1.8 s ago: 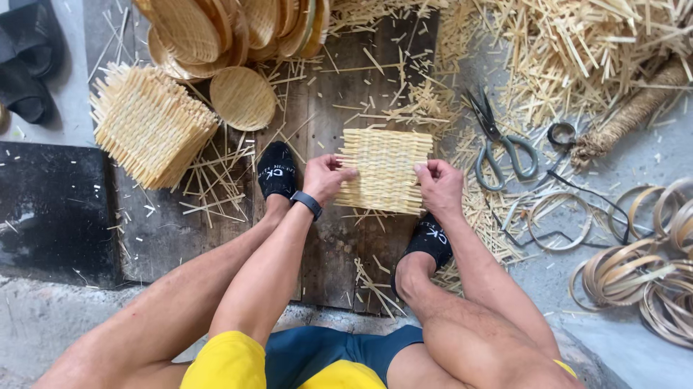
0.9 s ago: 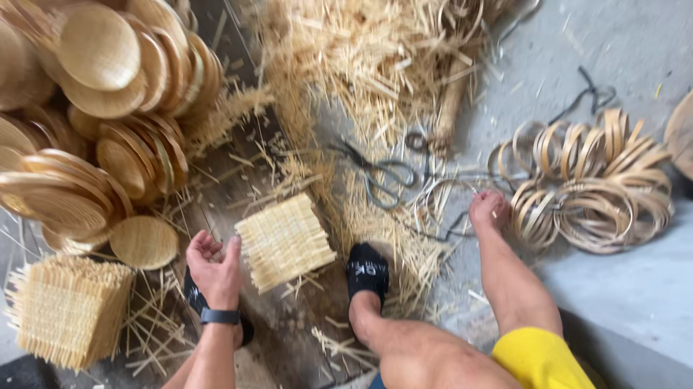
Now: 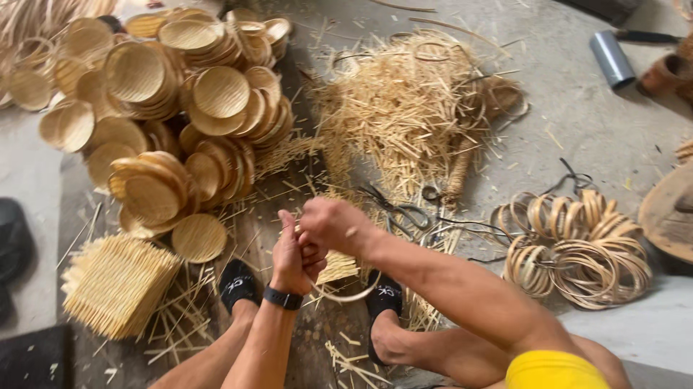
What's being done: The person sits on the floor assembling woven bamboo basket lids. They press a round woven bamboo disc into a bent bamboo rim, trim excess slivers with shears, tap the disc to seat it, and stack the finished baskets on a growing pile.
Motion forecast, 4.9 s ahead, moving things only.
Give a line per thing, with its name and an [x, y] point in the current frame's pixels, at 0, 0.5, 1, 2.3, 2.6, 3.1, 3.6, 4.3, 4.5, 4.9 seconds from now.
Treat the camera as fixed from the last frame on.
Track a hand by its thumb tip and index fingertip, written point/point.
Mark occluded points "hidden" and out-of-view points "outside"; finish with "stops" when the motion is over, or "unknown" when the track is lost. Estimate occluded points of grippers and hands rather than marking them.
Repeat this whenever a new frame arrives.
woven bamboo mat (shaped into a dish): [336, 265] [336, 265] [336, 265] [336, 265] [336, 265] [319, 242] [320, 241] [319, 243] [313, 246] [314, 237]
bamboo rim ring: [342, 265] [302, 232] [307, 237] [321, 251] [320, 246] [325, 246] [326, 247] [326, 248] [321, 247] [319, 240]
left hand: [278, 209]/[296, 243] [274, 202]/[276, 216] [281, 218]/[284, 221] [296, 250]/[291, 246] [296, 245]/[292, 242] [314, 223]/[316, 220] [322, 218]/[325, 217] [328, 218]/[323, 222] [330, 222]/[324, 217] [328, 263]/[328, 255]
right hand: [307, 229]/[312, 224] [322, 185]/[333, 206] [338, 218]/[335, 218] [342, 239]/[344, 234] [340, 236]/[342, 231] [340, 239]/[345, 245] [331, 268]/[330, 281] [342, 230]/[347, 234] [366, 207]/[372, 208] [406, 221]/[412, 218]

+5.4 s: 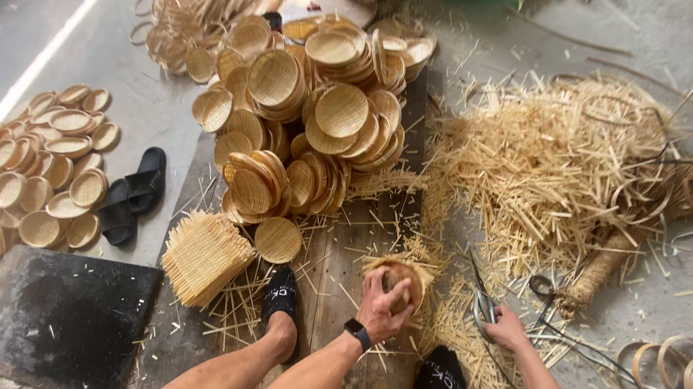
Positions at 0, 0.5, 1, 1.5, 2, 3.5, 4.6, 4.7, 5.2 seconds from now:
woven bamboo mat (shaped into a dish): [396, 285] [396, 287] [400, 299] [392, 294] [392, 292] [392, 293] [394, 297] [395, 300] [392, 302]
bamboo rim ring: [396, 285] [396, 287] [401, 299] [392, 294] [393, 292] [392, 293] [394, 297] [394, 300] [392, 303]
large metal shears: [482, 299] [457, 311] [451, 303] [453, 301] [447, 295] [452, 297] [454, 302] [449, 300] [468, 312]
round wooden mold with handle: [396, 285] [397, 288] [402, 296] [394, 292] [394, 291] [394, 292] [395, 297] stops
left hand: [408, 310]/[409, 283] [405, 307]/[397, 272] [392, 311]/[396, 277] [403, 314]/[402, 277] [410, 312]/[411, 283] [381, 311]/[402, 281] [393, 317]/[407, 302] [393, 319]/[409, 306] [387, 292]/[373, 263]
right hand: [478, 328]/[489, 316] [455, 326]/[476, 321] [466, 313]/[477, 309] [467, 308]/[475, 309] [458, 307]/[468, 300] [459, 310]/[468, 303] [464, 313]/[473, 311] [458, 313]/[472, 307] [480, 325]/[490, 326]

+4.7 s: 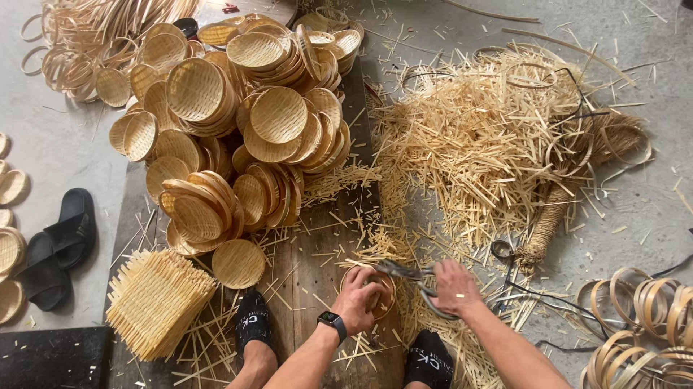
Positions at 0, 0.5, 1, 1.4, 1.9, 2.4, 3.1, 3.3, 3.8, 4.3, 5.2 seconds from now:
woven bamboo mat (shaped into a dish): [368, 291] [367, 292] [381, 304] [381, 314] [376, 303] [378, 304] [372, 300] [345, 287] hidden hidden hidden
bamboo rim ring: [368, 291] [367, 292] [381, 304] [381, 314] [376, 303] [378, 304] [372, 300] [345, 287] hidden hidden hidden
large metal shears: [420, 278] [440, 286] [455, 274] stops
round wooden mold with handle: [370, 291] [366, 294] [381, 310] [377, 308] [370, 298] [386, 307] [394, 312] [413, 305] [397, 306] [373, 297] [371, 282]
left hand: [371, 310]/[384, 293] [360, 284]/[340, 259] [375, 281]/[373, 278] [365, 280]/[362, 281] [355, 318]/[357, 316] [365, 292]/[365, 287] [359, 275]/[369, 281] [330, 244]/[333, 268] [353, 249]/[358, 270] [366, 297]/[359, 290] [178, 316]/[159, 304]
right hand: [430, 288]/[442, 279] [452, 294]/[461, 292] [403, 299]/[403, 298] [397, 294]/[397, 299] [391, 307]/[391, 315] [376, 308]/[389, 300] [393, 305]/[392, 298] [424, 300]/[412, 293] [410, 299]/[396, 287] [388, 283]/[383, 276] [411, 298]/[408, 301]

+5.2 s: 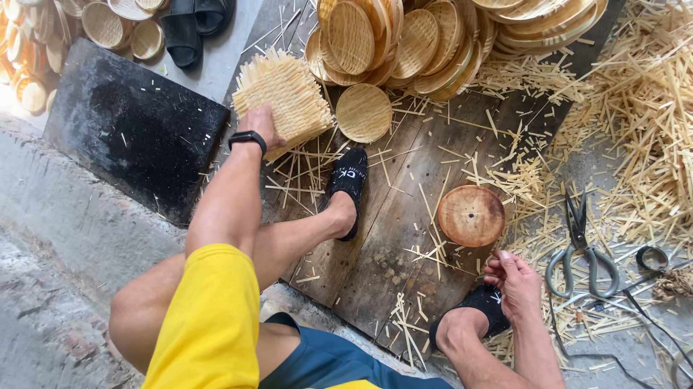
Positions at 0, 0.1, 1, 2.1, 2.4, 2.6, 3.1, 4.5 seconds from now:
woven bamboo mat: [279, 99] [282, 99] [483, 231] [468, 262] stops
bamboo rim ring: hidden hidden hidden hidden [622, 378] outside outside outside
small bundle of bamboo rings: outside outside outside outside outside [612, 385] stops
black tie strap: [601, 357] [601, 357] [601, 357] [601, 357] hidden hidden hidden [676, 356]
left hand: [285, 142]/[272, 122] [283, 140]/[280, 131] [447, 254]/[453, 236] [382, 182]/[377, 174] [390, 164]/[383, 157] [414, 156]/[406, 142] [638, 342]/[655, 323] outside
right hand: [505, 255]/[496, 255] [503, 257]/[493, 256] [491, 243]/[499, 240] outside [588, 365]/[584, 369] outside outside outside

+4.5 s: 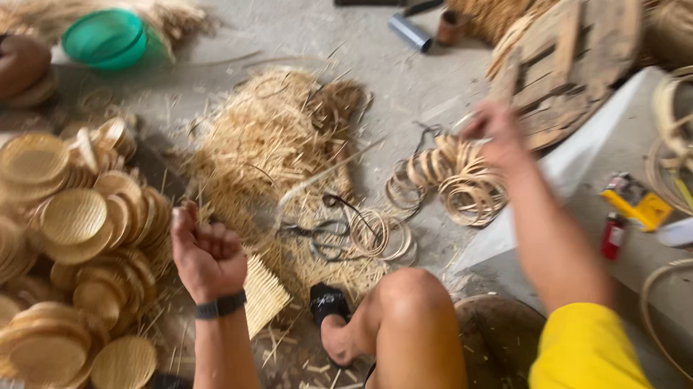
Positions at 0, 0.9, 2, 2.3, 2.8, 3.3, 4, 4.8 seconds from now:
bamboo rim ring: [222, 200] [136, 246] [241, 311] [249, 313] [224, 292] [233, 275] [262, 293] [259, 298]
black tie strap: [344, 205] hidden [261, 163] stops
left hand: [172, 216]/[189, 208] [76, 263]/[90, 255] [158, 273]/[189, 305] [162, 283]/[193, 308] [173, 279]/[178, 290] [187, 269]/[193, 276] [239, 308]/[232, 307] [238, 308]/[232, 308]
right hand: [488, 108]/[478, 119] [394, 185]/[389, 173] [195, 297]/[209, 288] [198, 301]/[207, 294] [219, 244]/[224, 262] [235, 236]/[243, 251] [276, 273]/[276, 267] [270, 275]/[270, 273]

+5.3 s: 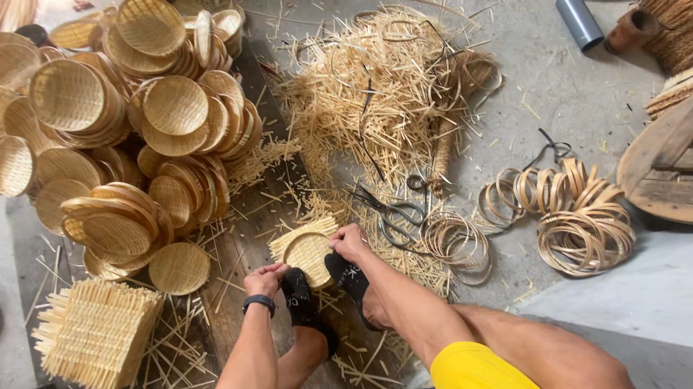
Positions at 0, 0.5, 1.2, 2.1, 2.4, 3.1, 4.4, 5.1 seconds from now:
large metal shears: [388, 213] [388, 213] [388, 213] [388, 213] [388, 213] [381, 205] [357, 232] [364, 233]
round wooden mold with handle: hidden hidden hidden hidden hidden [299, 253] [317, 247] [312, 251]
bamboo rim ring: [310, 259] [317, 258] [316, 267] [317, 259] [316, 253] [300, 257] [315, 246] [309, 251]
left hand: [288, 263]/[284, 262] [310, 236]/[310, 226] [308, 232]/[309, 234] [305, 222]/[305, 238] [313, 224]/[310, 226] [322, 251]/[296, 231] [329, 256]/[305, 236] [323, 268]/[319, 243]
right hand: [326, 241]/[328, 239] [318, 278]/[322, 294] [325, 240]/[335, 250] [315, 236]/[320, 235] [341, 205]/[343, 207] [393, 228]/[400, 205] [371, 240]/[379, 226] [374, 237]/[381, 227]

